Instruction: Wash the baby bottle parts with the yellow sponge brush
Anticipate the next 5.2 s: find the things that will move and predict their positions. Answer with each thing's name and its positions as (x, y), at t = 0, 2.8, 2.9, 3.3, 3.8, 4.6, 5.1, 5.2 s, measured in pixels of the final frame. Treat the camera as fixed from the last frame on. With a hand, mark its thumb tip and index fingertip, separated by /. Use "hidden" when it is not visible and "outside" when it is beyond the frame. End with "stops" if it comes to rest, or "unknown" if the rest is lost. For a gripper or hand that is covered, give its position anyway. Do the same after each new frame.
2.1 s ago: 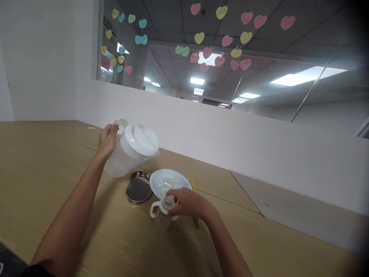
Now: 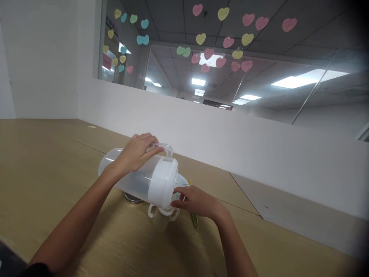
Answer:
translucent pitcher with white lid: (140, 178) (109, 163) stops
yellow sponge brush with green handle: (194, 218) (194, 218) (194, 218) (194, 218) (189, 204) (203, 156) (193, 157) (195, 156)
right hand: (173, 202)/(170, 198) (197, 166)/(196, 162) (205, 167)/(204, 165) (196, 190)/(201, 195) (190, 195)/(192, 202) (204, 154)/(205, 163) (197, 154)/(197, 163) (199, 154)/(199, 163)

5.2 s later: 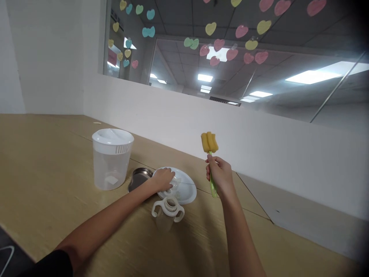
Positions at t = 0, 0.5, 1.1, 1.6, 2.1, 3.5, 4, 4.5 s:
yellow sponge brush with green handle: (210, 156) (212, 158) (208, 159) (191, 162) (186, 163) (195, 163) stops
thin straw with white weighted ball: hidden hidden (175, 170) (179, 172) (177, 172) (172, 167) (173, 165) (173, 162)
left hand: (171, 186)/(174, 178) (164, 185)/(169, 179) (167, 170)/(171, 169) (177, 175)/(183, 173) (177, 173)/(183, 171) (177, 159)/(179, 163) (176, 160)/(178, 165) (178, 162)/(174, 170)
right hand: (207, 153)/(207, 163) (207, 154)/(207, 163) (203, 156)/(202, 164) (183, 162)/(182, 162) (186, 169)/(183, 170) (193, 167)/(194, 169) (195, 168)/(191, 166) (197, 166)/(193, 167)

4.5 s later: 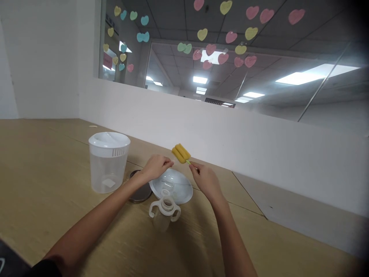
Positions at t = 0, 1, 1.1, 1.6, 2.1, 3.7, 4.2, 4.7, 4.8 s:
yellow sponge brush with green handle: (190, 162) (183, 173) (183, 175) (181, 182) (187, 175) (192, 177) stops
thin straw with white weighted ball: (168, 162) (169, 156) (169, 157) (167, 164) (157, 164) hidden hidden (134, 180) (134, 180)
left hand: (173, 162)/(170, 170) (173, 155)/(176, 159) (173, 155)/(177, 158) (176, 163)/(171, 162) (164, 160)/(161, 159) unknown
right hand: (191, 165)/(188, 166) (184, 175)/(181, 179) (184, 177)/(180, 181) (183, 183)/(182, 191) (190, 176)/(186, 183) (196, 177)/(192, 182) stops

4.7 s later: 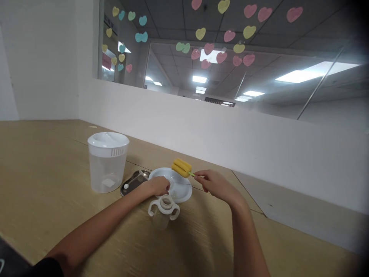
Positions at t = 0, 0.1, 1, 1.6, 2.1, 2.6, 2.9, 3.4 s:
yellow sponge brush with green handle: (193, 175) (193, 175) (192, 175) (193, 175) (192, 166) (181, 165) (181, 166) (181, 157)
clear plastic bottle cap: (168, 183) (168, 183) (170, 181) (168, 180) (167, 148) (170, 151) (166, 148) (152, 137)
left hand: (167, 194)/(167, 192) (169, 195)/(167, 191) (168, 189)/(172, 181) (168, 180)/(171, 178) (161, 143)/(166, 144) (168, 142)/(172, 149) (169, 152)/(172, 140) (155, 132)/(155, 136)
right hand: (195, 175)/(191, 180) (195, 175)/(192, 181) (195, 176)/(191, 180) (196, 175)/(192, 179) (194, 166)/(191, 175) (185, 166)/(179, 173) (183, 165)/(171, 170) (183, 161)/(182, 155)

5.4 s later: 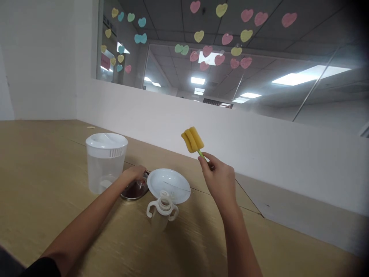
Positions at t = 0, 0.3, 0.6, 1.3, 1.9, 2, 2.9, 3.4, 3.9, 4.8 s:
yellow sponge brush with green handle: (201, 154) (202, 154) (201, 154) (195, 160) (185, 165) (188, 162) (197, 161) (198, 161) (198, 161) (183, 160)
clear silicone bottle nipple: hidden hidden hidden (175, 164) (174, 152) (172, 152) (135, 187) stops
white bottle screw ring: (164, 194) (164, 194) (164, 194) (164, 194) (164, 194) (164, 194) (164, 194) (164, 194) (165, 193) (165, 152)
right hand: (202, 158)/(200, 156) (203, 157)/(200, 155) (202, 157)/(200, 156) (197, 162)/(194, 161) (188, 167)/(183, 166) (190, 165)/(186, 164) (199, 162)/(196, 162) (200, 163)/(196, 162) (200, 163)/(197, 163) (184, 164)/(180, 160)

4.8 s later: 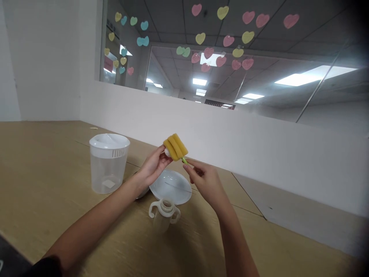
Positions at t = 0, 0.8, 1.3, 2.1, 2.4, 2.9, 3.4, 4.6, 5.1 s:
yellow sponge brush with green handle: (184, 161) (191, 161) (183, 167) (195, 161) stops
baby bottle with white handles: (163, 215) (163, 215) (163, 215) (163, 215) (163, 215) (163, 215) (165, 216) (166, 215) (167, 165)
white bottle screw ring: (167, 152) (164, 144) (162, 155) (136, 182) (135, 189) (136, 192) hidden (135, 189) (135, 189)
left hand: (167, 145)/(171, 145) (168, 144)/(167, 136) (171, 162)/(171, 140) (138, 184)/(139, 179) (138, 194)/(139, 186) (137, 190)/(139, 184) (164, 226)/(176, 208) (168, 224)/(180, 205) (174, 172)/(175, 156)
right hand: (185, 164)/(181, 161) (193, 162)/(188, 162) (188, 166)/(184, 172) (196, 163)/(193, 168) stops

